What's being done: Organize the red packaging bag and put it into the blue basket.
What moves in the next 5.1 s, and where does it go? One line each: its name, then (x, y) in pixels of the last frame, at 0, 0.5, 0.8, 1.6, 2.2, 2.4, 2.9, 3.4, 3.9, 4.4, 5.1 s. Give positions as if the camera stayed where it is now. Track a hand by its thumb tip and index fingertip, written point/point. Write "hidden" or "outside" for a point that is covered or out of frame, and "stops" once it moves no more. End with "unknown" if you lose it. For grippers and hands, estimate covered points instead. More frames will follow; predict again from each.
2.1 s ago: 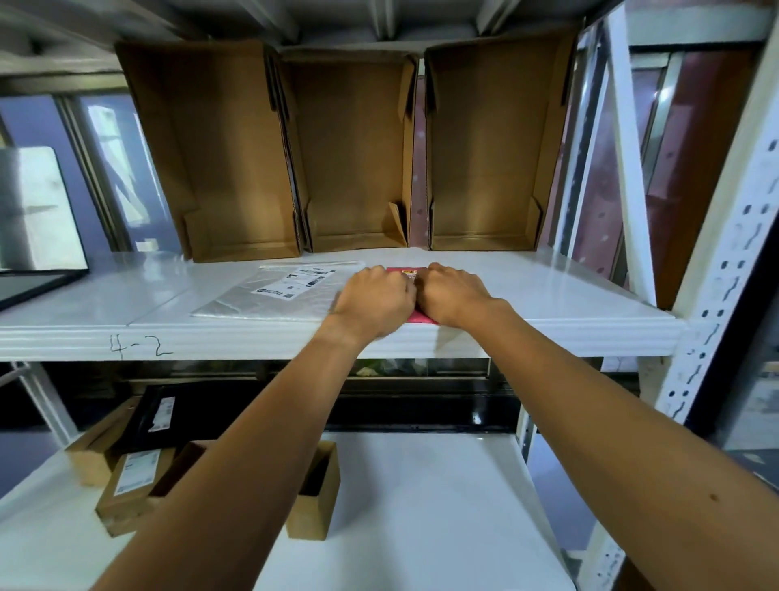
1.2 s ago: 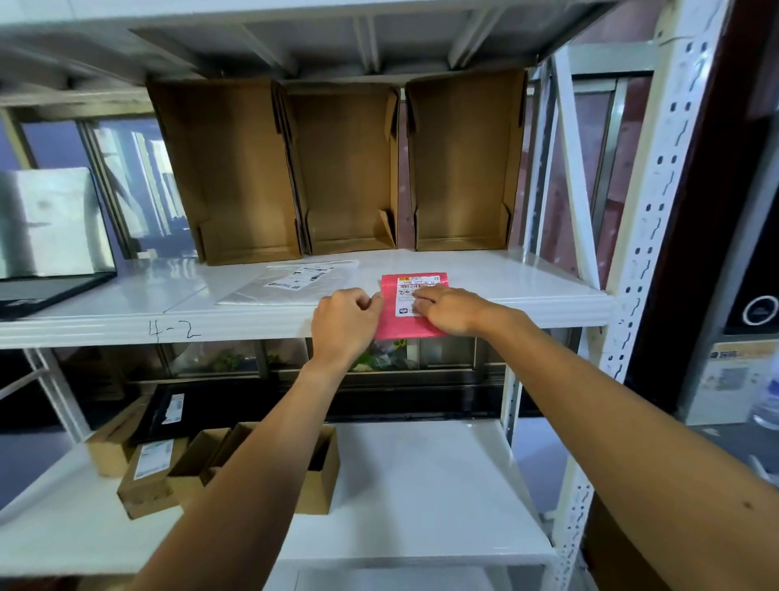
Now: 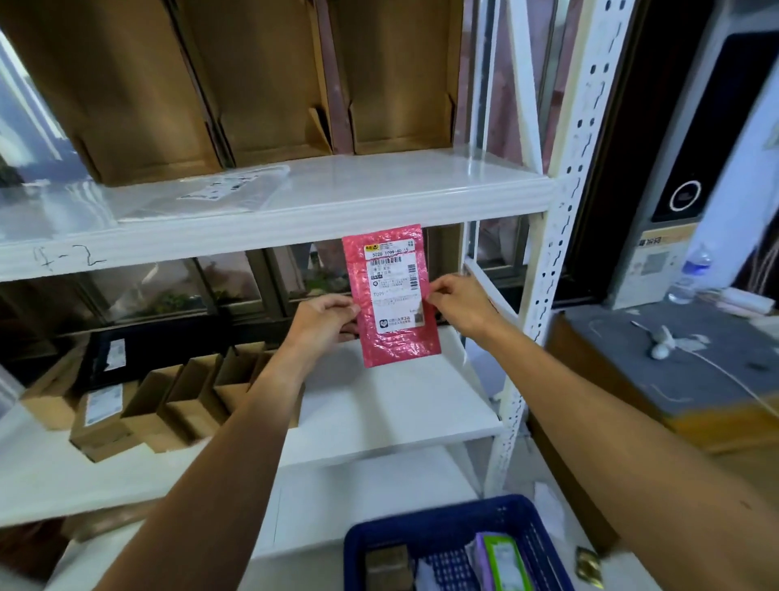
red bubble mailer bag: (392, 296) (414, 376) (430, 435) (490, 544) outside outside (516, 567) (505, 561) (505, 558) (504, 565) (504, 565)
left hand: (357, 310)/(361, 309) (382, 385)/(384, 387) (403, 440)/(402, 441) (455, 538)/(465, 537) outside outside (497, 572)/(501, 575) (491, 571)/(492, 568) (506, 554)/(500, 532) (501, 561)/(497, 540) (490, 550)/(484, 525)
right hand: (426, 294)/(422, 299) (448, 380)/(442, 386) (461, 439)/(454, 441) (510, 560)/(507, 560) outside outside (528, 573)/(525, 570) (516, 566)/(521, 559) (501, 577)/(508, 543) (505, 573)/(509, 547) (509, 550)/(516, 529)

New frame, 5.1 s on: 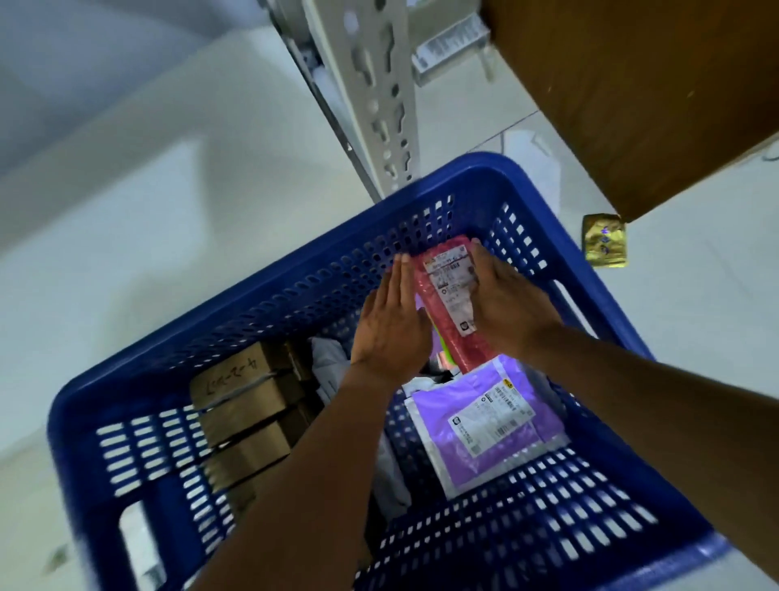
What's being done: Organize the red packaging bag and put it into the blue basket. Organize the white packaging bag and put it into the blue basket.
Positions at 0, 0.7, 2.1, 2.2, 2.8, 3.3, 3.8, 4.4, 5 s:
left hand: (421, 306)/(401, 260) (157, 306)/(155, 266) unknown
right hand: (462, 292)/(475, 242) (201, 256)/(277, 192) unknown

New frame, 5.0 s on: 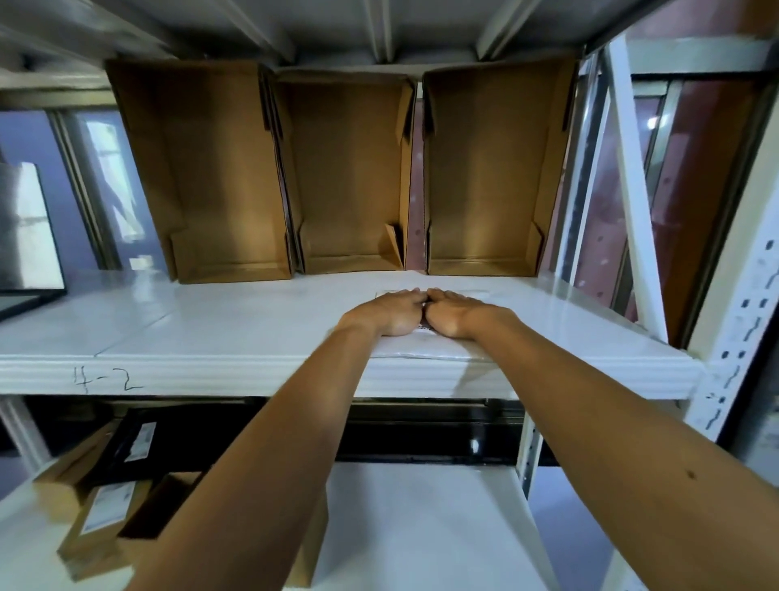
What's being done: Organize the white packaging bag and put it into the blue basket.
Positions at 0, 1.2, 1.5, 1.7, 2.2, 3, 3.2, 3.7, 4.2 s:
white bubble mailer bag: (425, 324) (425, 324) (425, 324) (425, 324) (425, 324) (425, 324) (428, 321) (428, 352) (417, 408)
left hand: (420, 303)/(429, 292) (422, 335)/(419, 332) (423, 333)/(411, 320) (420, 326)/(408, 307) (398, 318)/(399, 316) (403, 319)/(398, 305) (400, 321)/(389, 315) (391, 328)/(374, 339) (370, 367)/(378, 374)
right hand: (418, 309)/(425, 290) (419, 312)/(421, 318) (426, 315)/(427, 337) (420, 330)/(423, 321) (438, 326)/(438, 312) (447, 325)/(460, 316) (447, 330)/(465, 306) (455, 352)/(467, 333) (470, 387)/(475, 342)

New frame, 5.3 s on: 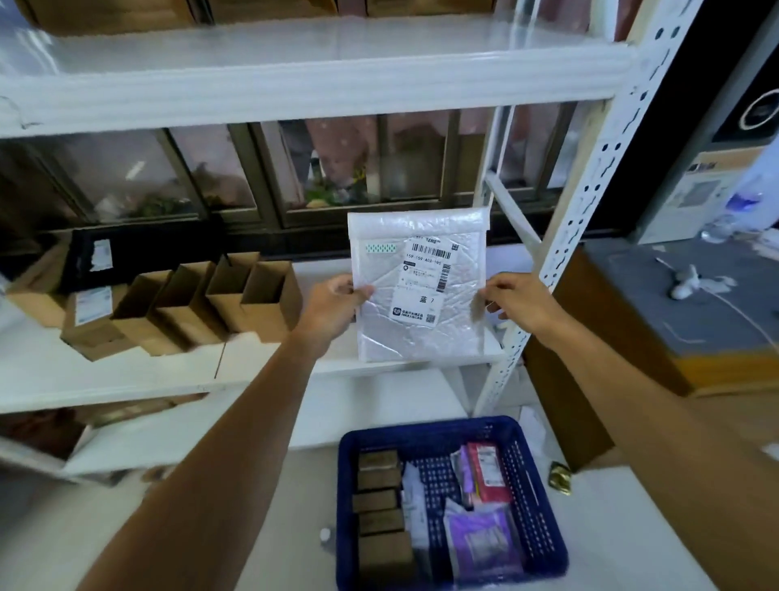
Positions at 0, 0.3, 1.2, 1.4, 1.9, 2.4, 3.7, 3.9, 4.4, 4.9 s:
white bubble mailer bag: (420, 285) (435, 342) (471, 458) (473, 473) (491, 520) (477, 498) (485, 535) stops
left hand: (372, 288)/(370, 285) (386, 348)/(391, 344) (427, 458)/(433, 454) (431, 476)/(437, 476) (449, 523)/(453, 524) (447, 513)/(450, 514) (457, 522)/(449, 526) (458, 523)/(453, 531) (456, 526)/(449, 500) (475, 552)/(470, 515)
right hand: (485, 290)/(481, 299) (496, 349)/(490, 355) (518, 466)/(513, 470) (517, 480)/(513, 480) (527, 514)/(527, 519) (497, 480)/(503, 490) (488, 507)/(486, 502) (491, 508)/(487, 501) (496, 515)/(492, 497) (489, 535)/(479, 511)

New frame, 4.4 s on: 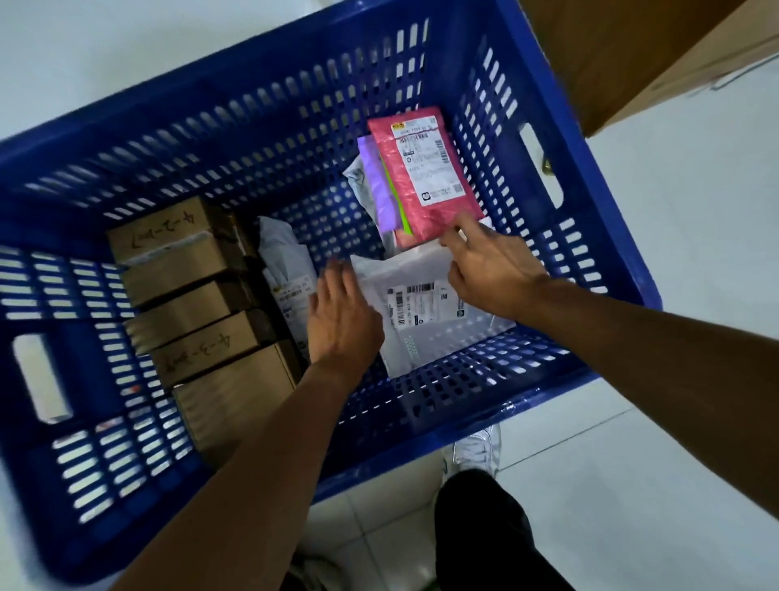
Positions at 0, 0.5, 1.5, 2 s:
left hand: (370, 308)/(345, 263) (420, 334)/(402, 274) (425, 349)/(401, 278) (423, 346)/(405, 280)
right hand: (454, 260)/(443, 226) (444, 297)/(418, 262) (433, 321)/(420, 275) (430, 317)/(422, 272)

